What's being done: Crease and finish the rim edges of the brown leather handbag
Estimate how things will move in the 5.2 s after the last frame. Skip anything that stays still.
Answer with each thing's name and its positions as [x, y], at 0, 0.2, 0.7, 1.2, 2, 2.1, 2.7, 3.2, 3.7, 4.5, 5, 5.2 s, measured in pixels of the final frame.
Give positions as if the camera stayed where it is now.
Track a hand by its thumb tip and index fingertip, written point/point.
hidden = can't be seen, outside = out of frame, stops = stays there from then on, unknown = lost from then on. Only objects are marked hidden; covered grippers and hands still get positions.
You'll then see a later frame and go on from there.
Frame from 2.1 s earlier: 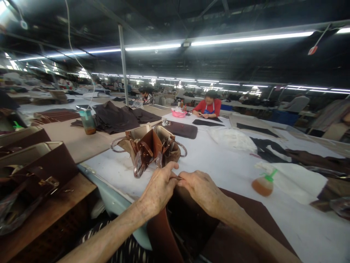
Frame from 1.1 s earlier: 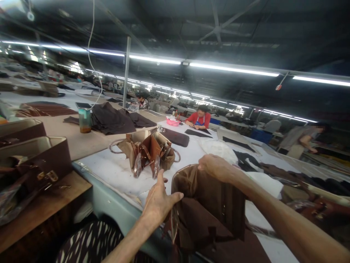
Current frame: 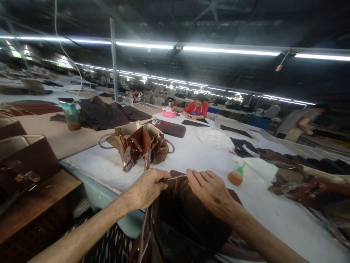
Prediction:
brown leather handbag: [183, 223] [181, 223] [181, 219] [180, 216] [179, 214] [178, 214] [175, 216] [175, 218] [175, 218] [166, 211] [167, 216] [170, 212]
left hand: [165, 186]/[172, 191] [167, 187]/[175, 194] [169, 187]/[174, 192] [167, 187]/[173, 190] [165, 185]/[169, 188] [164, 186]/[168, 188] [161, 185]/[165, 183] [163, 184]/[162, 189] [161, 182]/[164, 190] [155, 179]/[153, 168] [146, 195]/[146, 188] [148, 196]/[146, 188]
right hand: [196, 182]/[187, 172] [188, 184]/[188, 176] [182, 183]/[190, 180] [180, 177]/[183, 175] [175, 174]/[181, 180] [174, 174]/[179, 179] [168, 176]/[174, 182] [167, 179]/[172, 182] [166, 179]/[170, 183] [173, 181]/[177, 185] [177, 187]/[185, 189] [180, 184]/[188, 186]

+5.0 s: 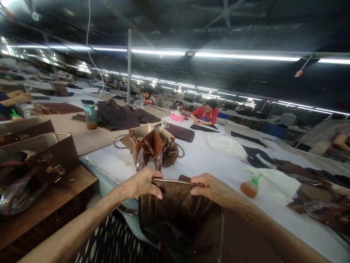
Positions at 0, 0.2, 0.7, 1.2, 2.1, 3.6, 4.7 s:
brown leather handbag: [183, 221] [186, 217] [188, 212] stops
left hand: [162, 198]/[161, 190] [165, 198]/[162, 190] [175, 176]/[170, 181] [170, 186]/[175, 178] [179, 182]/[180, 188] [177, 175]/[177, 178] [182, 185]/[183, 179]
right hand: [193, 193]/[201, 195] [196, 190]/[204, 193] [196, 188]/[202, 190] [192, 183]/[203, 187] [192, 188]/[197, 188] [192, 178]/[200, 186] [193, 180]/[199, 187]

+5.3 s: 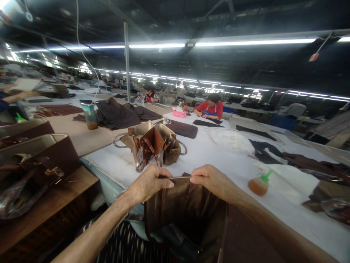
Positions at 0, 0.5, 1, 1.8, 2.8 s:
brown leather handbag: [187, 218] [186, 221] [189, 228] [186, 226] [185, 235]
left hand: [175, 186]/[174, 189] [172, 187]/[174, 186] [173, 194]/[176, 188] unknown
right hand: [193, 180]/[201, 188] [193, 182]/[201, 191] [179, 184]/[189, 193] [179, 185]/[190, 192] [169, 190]/[177, 201]

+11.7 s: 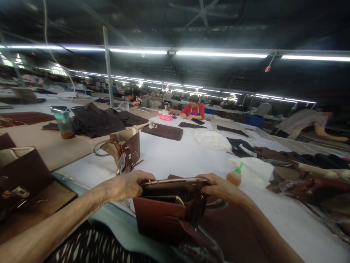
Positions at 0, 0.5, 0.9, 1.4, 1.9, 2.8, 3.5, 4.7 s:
brown leather handbag: [171, 208] [168, 215] [170, 218] [181, 224] [178, 219] [174, 219] [176, 216] [177, 213]
left hand: [140, 196]/[156, 193] [144, 199]/[161, 180] [147, 199]/[165, 177] [177, 207]/[187, 189] [179, 196]/[189, 196] [183, 204]/[189, 211] [185, 197]/[178, 203] [174, 181]/[172, 186]
right hand: [206, 193]/[197, 191] [200, 193]/[192, 178] [196, 196]/[191, 191] [197, 197]/[193, 192] [194, 193]/[191, 189] [195, 198]/[191, 194] [198, 191]/[192, 191] [194, 185]/[194, 193]

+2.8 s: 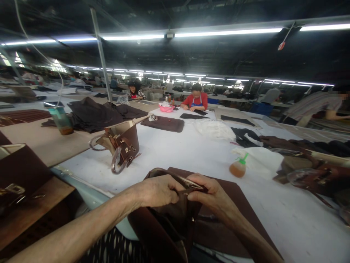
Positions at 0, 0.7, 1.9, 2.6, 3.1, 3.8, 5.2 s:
brown leather handbag: [167, 218] [169, 215] [171, 211] [170, 214] [170, 214] [169, 213] [165, 216]
left hand: [177, 201]/[185, 208] [180, 194]/[172, 200] [168, 176]/[167, 181] [168, 174]/[167, 181] [170, 180]/[170, 188] [169, 176]/[168, 185] [166, 174]/[168, 182]
right hand: [191, 195]/[187, 190] [195, 187]/[188, 186] [191, 180]/[191, 188] [190, 180]/[186, 179] [191, 180]/[186, 178] [184, 182]/[184, 183] [177, 176]/[176, 182]

